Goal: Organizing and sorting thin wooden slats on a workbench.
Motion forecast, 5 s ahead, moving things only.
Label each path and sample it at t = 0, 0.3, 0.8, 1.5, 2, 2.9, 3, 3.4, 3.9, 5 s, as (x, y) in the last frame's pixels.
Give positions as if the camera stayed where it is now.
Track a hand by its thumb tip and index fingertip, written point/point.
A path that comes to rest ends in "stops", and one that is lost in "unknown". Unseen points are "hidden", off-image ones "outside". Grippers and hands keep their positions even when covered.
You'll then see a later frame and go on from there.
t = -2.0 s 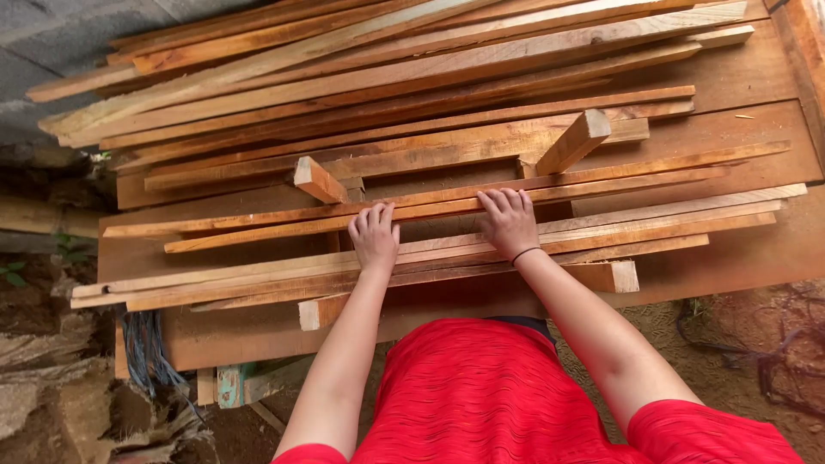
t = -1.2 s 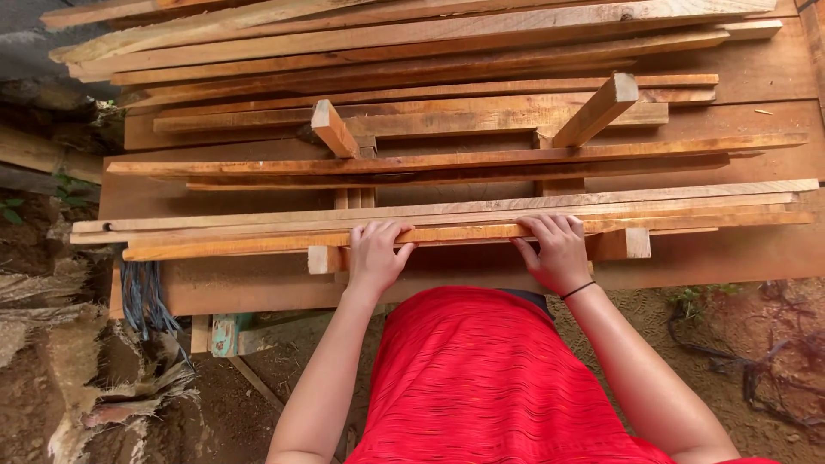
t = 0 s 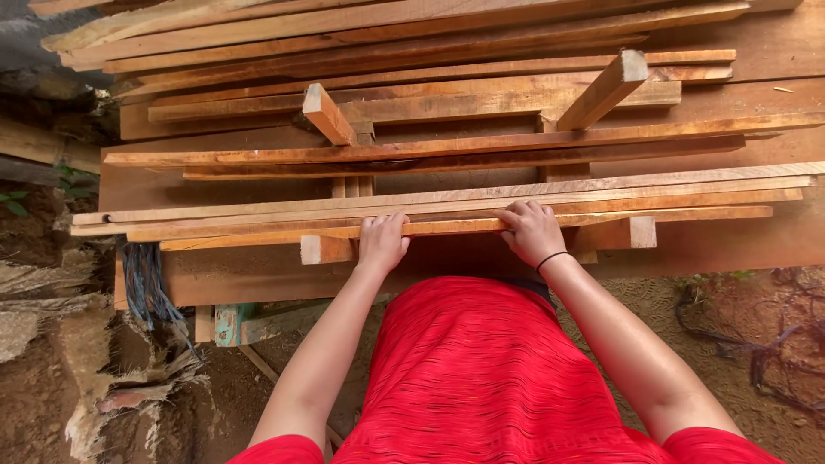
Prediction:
left hand: (406, 239)/(407, 224) (423, 231)/(410, 213) (420, 230)/(414, 210) (420, 237)/(415, 221) (416, 239)/(418, 221) (426, 231)/(423, 216) (428, 224)/(423, 211) (428, 231)/(424, 207) (423, 234)/(426, 218) (428, 194)/(410, 168)
right hand: (504, 235)/(499, 218) (498, 229)/(501, 207) (505, 228)/(506, 200) (487, 234)/(486, 214) (495, 232)/(490, 214) (490, 225)/(492, 211) (492, 219)/(494, 205) (492, 227)/(492, 198) (489, 231)/(484, 214) (477, 191)/(497, 160)

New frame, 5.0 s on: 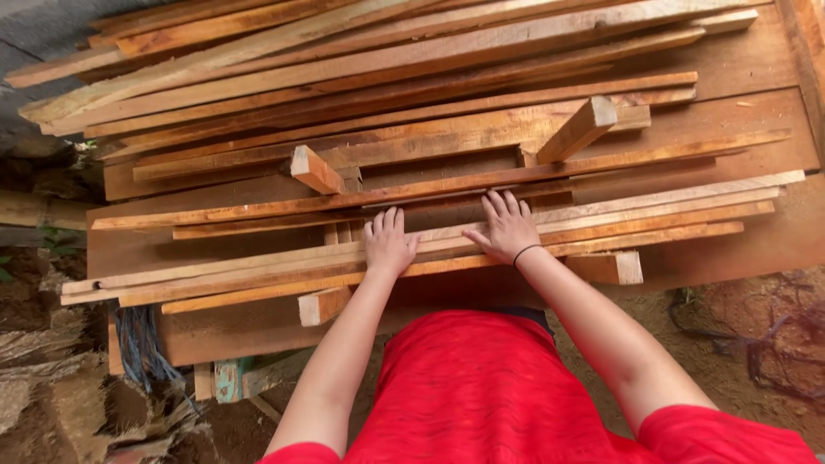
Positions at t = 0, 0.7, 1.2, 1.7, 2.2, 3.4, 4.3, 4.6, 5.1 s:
shorter brown wooden slat: (445, 201) (446, 210) (448, 211) (451, 233) (458, 243) (460, 240) (456, 240) stops
left hand: (418, 236)/(399, 211) (408, 216)/(391, 212) (399, 220)/(393, 216) (405, 245)/(397, 232) (404, 252)/(395, 246) (406, 260)/(403, 243) (408, 259)/(405, 243) (410, 248)/(402, 251) (411, 261)/(402, 247)
right hand: (467, 232)/(484, 198) (471, 205)/(489, 194) (481, 210)/(490, 199) (483, 234)/(494, 213) (489, 240)/(500, 228) (489, 249)/(494, 229) (486, 247)/(491, 231) (476, 239)/(490, 234) (484, 255)/(487, 237)

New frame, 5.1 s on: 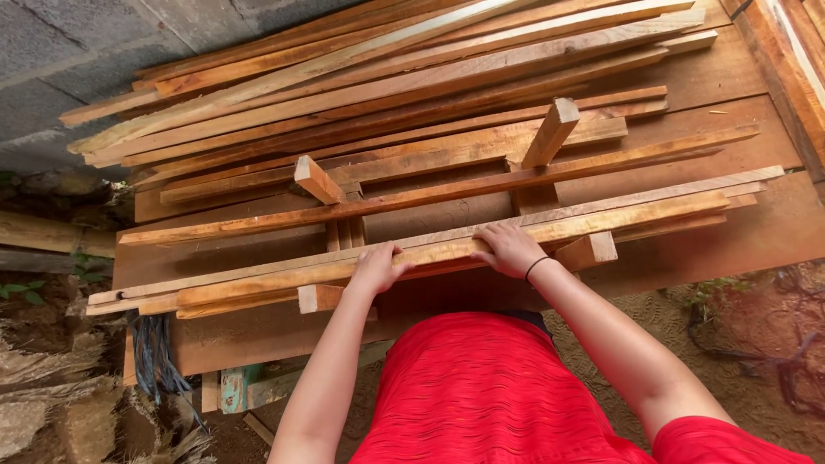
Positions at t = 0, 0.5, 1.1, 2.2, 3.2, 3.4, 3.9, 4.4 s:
long orange wooden slat: (441, 193) (441, 193) (441, 193) (441, 193) (441, 193) (441, 193) (440, 194) (439, 223)
left hand: (407, 265)/(399, 253) (411, 260)/(411, 246) (408, 244)/(405, 233) (407, 262)/(403, 255) (415, 265)/(400, 250) (388, 222)/(385, 211) (404, 208)/(402, 195) (401, 223)/(399, 224)
right hand: (475, 254)/(478, 237) (476, 248)/(474, 231) (471, 238)/(471, 222) (469, 247)/(475, 239) (459, 267)/(466, 237) (467, 217)/(475, 191) (469, 193)/(471, 177) (468, 210)/(472, 203)

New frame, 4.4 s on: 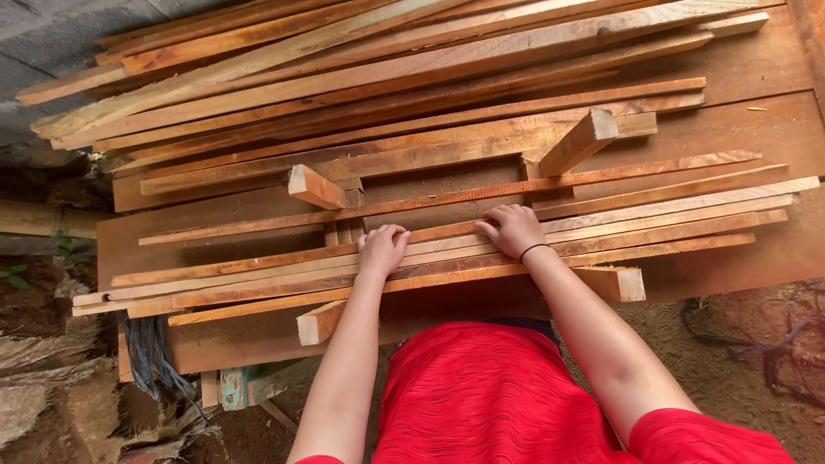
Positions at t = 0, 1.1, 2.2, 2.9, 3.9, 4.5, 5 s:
long orange wooden slat: (446, 232) (447, 247) (451, 246) (455, 253) stops
left hand: (407, 234)/(404, 232) (399, 253)/(396, 255) (404, 265)/(399, 248) (436, 298)/(410, 255) (431, 292)/(409, 253) stops
right hand: (480, 224)/(484, 215) (483, 243)/(496, 240) (486, 260)/(484, 239) (480, 288)/(479, 242) (476, 284)/(478, 237) stops

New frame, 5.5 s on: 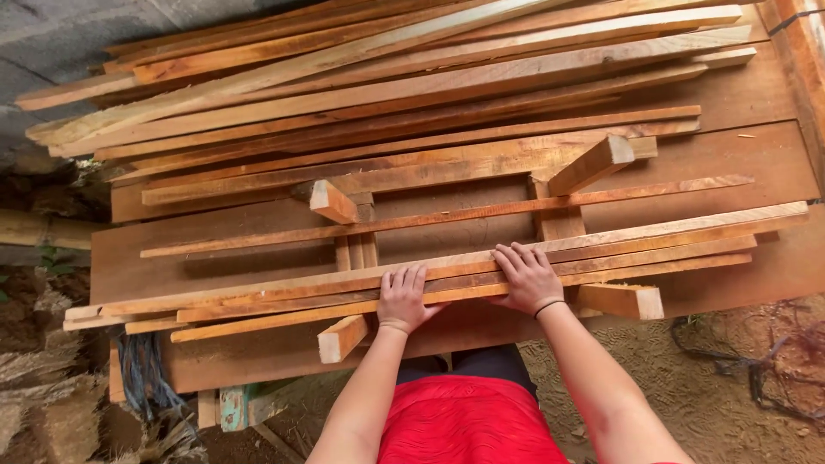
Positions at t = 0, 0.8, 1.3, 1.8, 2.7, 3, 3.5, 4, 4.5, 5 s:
tapered reddish wooden slat: (450, 215) (450, 215) (450, 215) (469, 216) (475, 228) (479, 231) (478, 239) (478, 251) stops
left hand: (445, 304)/(425, 265) (441, 306)/(425, 264) (442, 261)/(428, 248) (438, 242)/(416, 226) (423, 245)/(412, 230) (428, 249)/(411, 236) (418, 242)/(408, 245) (421, 261)/(413, 259) (427, 264)/(415, 257) (427, 266)/(418, 254)
right hand: (489, 297)/(494, 250) (492, 295)/(495, 249) (488, 256)/(498, 226) (495, 219)/(500, 212) (494, 233)/(497, 216) (494, 225)/(498, 224) (496, 236)/(501, 231) (500, 259)/(506, 243) (495, 260)/(502, 244) (493, 261)/(500, 243)

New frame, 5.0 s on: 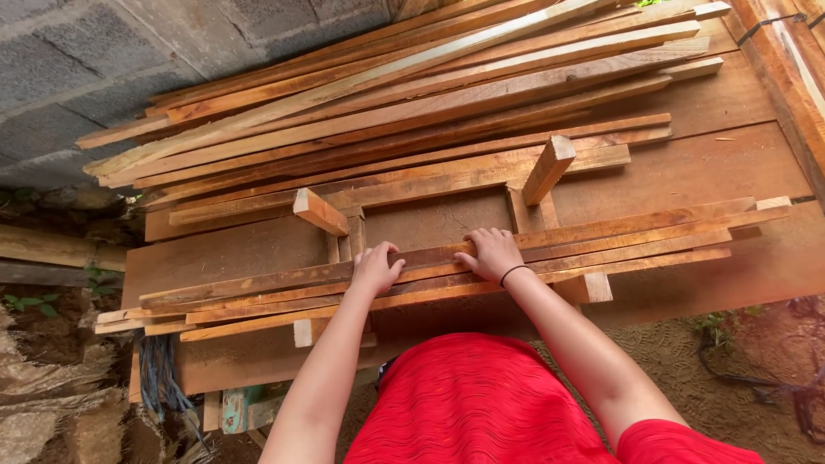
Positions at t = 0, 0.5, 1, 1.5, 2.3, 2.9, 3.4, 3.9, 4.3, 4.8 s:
thin orange wooden slat: (455, 291) (455, 291) (455, 291) (455, 291) (455, 291) (455, 291) (455, 291) (444, 292) (446, 242) (454, 242)
shorter brown wooden slat: (455, 281) (455, 281) (455, 281) (455, 281) (455, 281) (455, 281) (455, 281) (445, 282) (446, 232) (454, 232)
long orange wooden slat: (451, 271) (451, 271) (451, 271) (451, 271) (451, 271) (451, 271) (451, 271) (443, 272) (444, 222) (450, 222)
tapered reddish wooden slat: (449, 253) (443, 252) (439, 253) (441, 255) (441, 255) (441, 255) (441, 255) (435, 254) (437, 205) (443, 203)
bundle of long wooden slats: (447, 277) (447, 277) (447, 277) (447, 277) (447, 277) (447, 277) (447, 277) (435, 277) (440, 228) (446, 226)
left hand: (400, 263)/(394, 253) (400, 268)/(400, 255) (398, 268)/(398, 255) (400, 269)/(399, 257) (406, 307)/(398, 251) (367, 299)/(390, 317) (381, 303)/(398, 292) (384, 301)/(402, 291) (389, 256)/(407, 248) (386, 260)/(404, 251)
right hand: (459, 255)/(467, 239) (461, 259)/(465, 243) (457, 258)/(460, 244) (457, 258)/(459, 246) (464, 298)/(460, 242) (474, 300)/(461, 243) (473, 296)/(452, 242) (474, 289)/(452, 241) (474, 242)/(454, 189) (476, 244)/(456, 191)

